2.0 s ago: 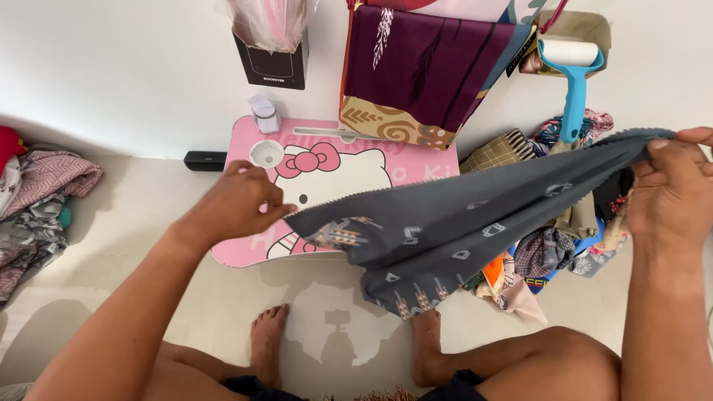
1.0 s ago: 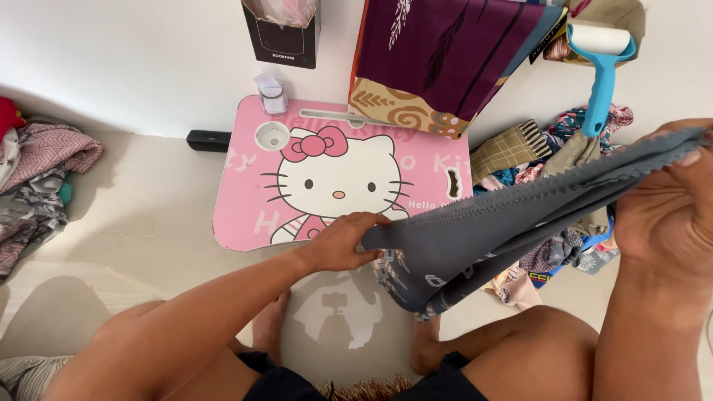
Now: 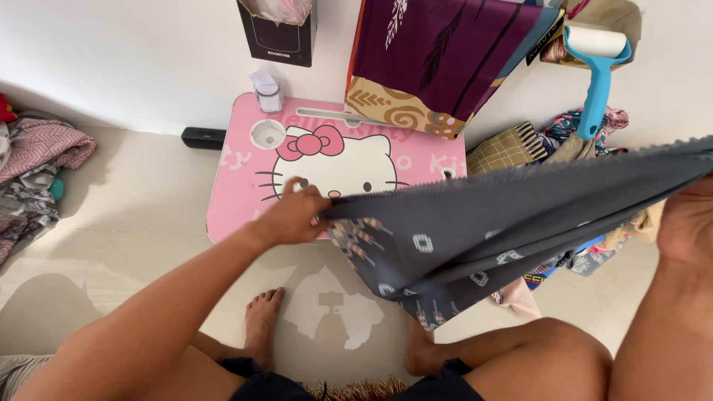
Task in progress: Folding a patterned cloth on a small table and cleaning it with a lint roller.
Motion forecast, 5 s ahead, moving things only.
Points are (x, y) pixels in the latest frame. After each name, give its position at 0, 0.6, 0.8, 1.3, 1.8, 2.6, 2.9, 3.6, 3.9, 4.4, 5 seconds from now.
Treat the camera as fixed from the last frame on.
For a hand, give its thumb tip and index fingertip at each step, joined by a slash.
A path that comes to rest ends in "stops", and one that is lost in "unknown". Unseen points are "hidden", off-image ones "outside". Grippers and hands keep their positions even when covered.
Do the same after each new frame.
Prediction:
grey patterned cloth: (490, 228) (394, 208) (392, 217) (393, 210) (371, 194) (365, 200) (374, 195) (378, 196) (374, 193) (387, 196) (383, 190)
left hand: (325, 227)/(323, 216) (207, 159)/(204, 162) (192, 170)/(185, 163) (189, 166)/(196, 175) (110, 109)/(113, 119) (102, 121)/(109, 104) (120, 120)/(127, 106) (141, 125)/(154, 107) (134, 116)/(140, 107) (152, 128)/(173, 127) (159, 123)/(145, 115)
right hand: outside/(700, 160) (617, 166)/(651, 152) (619, 166)/(650, 156) (617, 148)/(650, 140) (647, 146)/(681, 125) (630, 130)/(645, 114) unknown

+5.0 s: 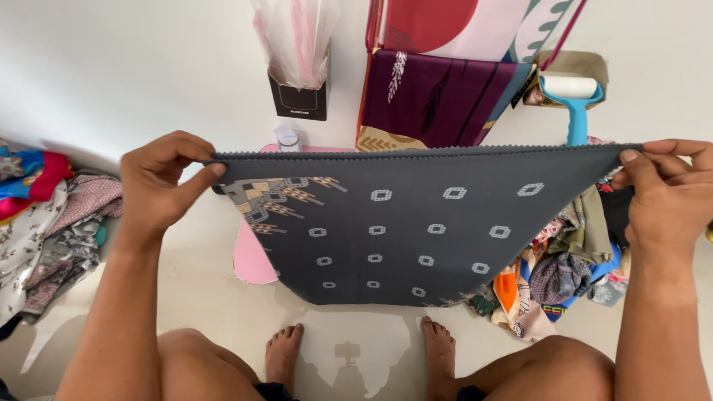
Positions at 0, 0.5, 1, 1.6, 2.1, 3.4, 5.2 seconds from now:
grey patterned cloth: (401, 223) (389, 230) (383, 234) (385, 232) (368, 355) (375, 222) (389, 217)
left hand: (219, 174)/(211, 167) (131, 176)/(125, 175) (185, 172)/(182, 159) (194, 185)/(194, 160) (93, 346)/(104, 343) (279, 155)/(274, 146) (215, 144)/(210, 130)
right hand: (637, 157)/(662, 149) (645, 185)/(660, 173) (604, 166)/(611, 150) (595, 177)/(597, 166) (632, 300)/(620, 293) (485, 173)/(489, 167) (615, 162)/(611, 154)

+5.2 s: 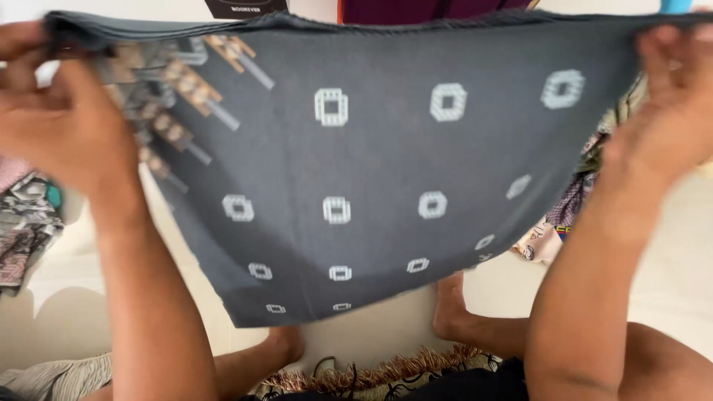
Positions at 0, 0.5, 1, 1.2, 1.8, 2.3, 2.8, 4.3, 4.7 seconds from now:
grey patterned cloth: (362, 156) (349, 135) (335, 141) (345, 178) (351, 181) (348, 161) (350, 161) (348, 163) (344, 162)
right hand: (705, 44)/(699, 32) outside/(593, 2) (530, 106)/(539, 102) (516, 183)/(520, 176) (473, 183)/(477, 169) (427, 131)/(437, 98) (443, 204)/(433, 185) (390, 201)/(406, 163) (463, 179)/(451, 161)

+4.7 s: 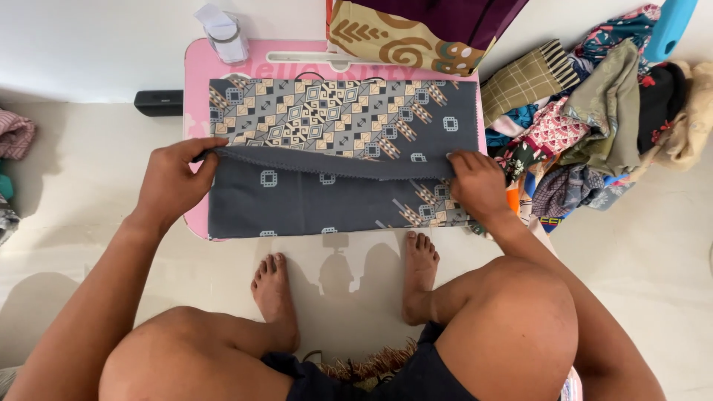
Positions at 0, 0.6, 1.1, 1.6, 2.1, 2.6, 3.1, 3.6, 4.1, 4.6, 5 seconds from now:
grey patterned cloth: (343, 156) (347, 161) (345, 165) (343, 167) (349, 164) (345, 168) (358, 184) (360, 224) (365, 75) (352, 145) (353, 147)
left hand: (210, 157)/(224, 142) (227, 218)/(242, 210) (226, 230)/(234, 220) (213, 229)/(218, 233) (231, 243)/(220, 233) (218, 238)/(215, 240) (110, 188)/(106, 163) (58, 181)/(54, 157) (116, 81)/(92, 32) (213, 213)/(221, 218) (239, 182)/(244, 164)
right hand: (460, 174)/(449, 156) (485, 203)/(468, 194) (483, 213)/(471, 206) (480, 216)/(474, 219) (460, 231)/(471, 222) (479, 227)/(478, 223) (582, 183)/(582, 162) (634, 178)/(645, 158) (595, 83)/(608, 71) (483, 200)/(481, 196) (459, 175)/(461, 164)

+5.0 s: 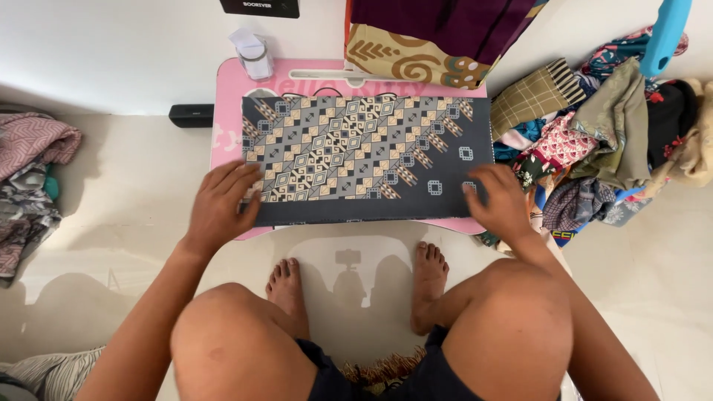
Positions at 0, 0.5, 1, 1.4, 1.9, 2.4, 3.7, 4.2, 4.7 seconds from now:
blue lint roller: (666, 36) (666, 36) (666, 36) (666, 36) outside (447, 134) (336, 183) (266, 187) (252, 138)
left hand: (258, 190)/(263, 174) (344, 153)/(330, 124) (277, 153)/(251, 126) (202, 157)/(176, 140) (374, 291)/(386, 245) (378, 303)/(385, 258) (382, 278)/(399, 247) (358, 258)/(373, 222) (352, 271)/(372, 234)
right hand: (467, 187)/(469, 177) (379, 147)/(392, 114) (454, 138)/(474, 113) (581, 117)/(577, 121) (626, 30)/(639, 23) (485, 158)/(478, 138) (373, 189)/(363, 172) (292, 205)/(291, 182) (269, 158)/(276, 135)

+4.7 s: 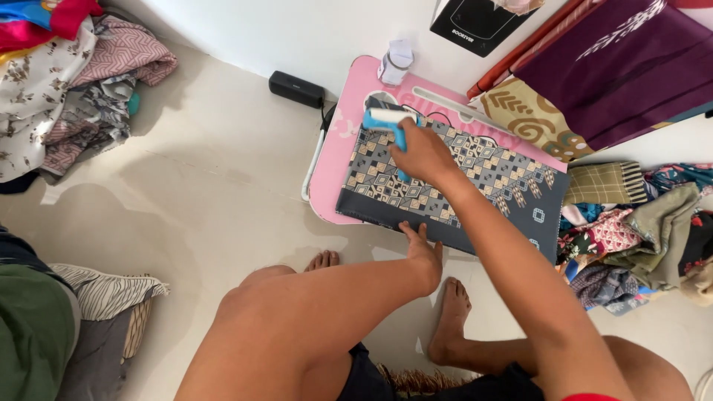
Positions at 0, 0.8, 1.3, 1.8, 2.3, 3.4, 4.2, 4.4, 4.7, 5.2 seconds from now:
blue lint roller: (394, 126) (417, 202) (558, 229) (503, 195) (455, 132) (500, 208) (522, 212) (538, 182) (545, 171) (551, 189)
left hand: (413, 274)/(436, 247) (407, 303)/(424, 290) (407, 267)/(441, 239) (407, 270)/(433, 247) (408, 270)/(426, 251) (418, 259)/(440, 244) (427, 270)/(465, 238) (426, 267)/(464, 239) (429, 268)/(460, 239) (431, 270)/(456, 239)
right hand: (394, 148)/(401, 129) (447, 206)/(434, 189) (588, 247)/(581, 234) (497, 229)/(490, 194) (440, 160)/(446, 138) (489, 229)/(489, 211) (508, 235)/(511, 213) (523, 202)/(529, 187) (529, 193)/(537, 175) (537, 208)/(547, 193)

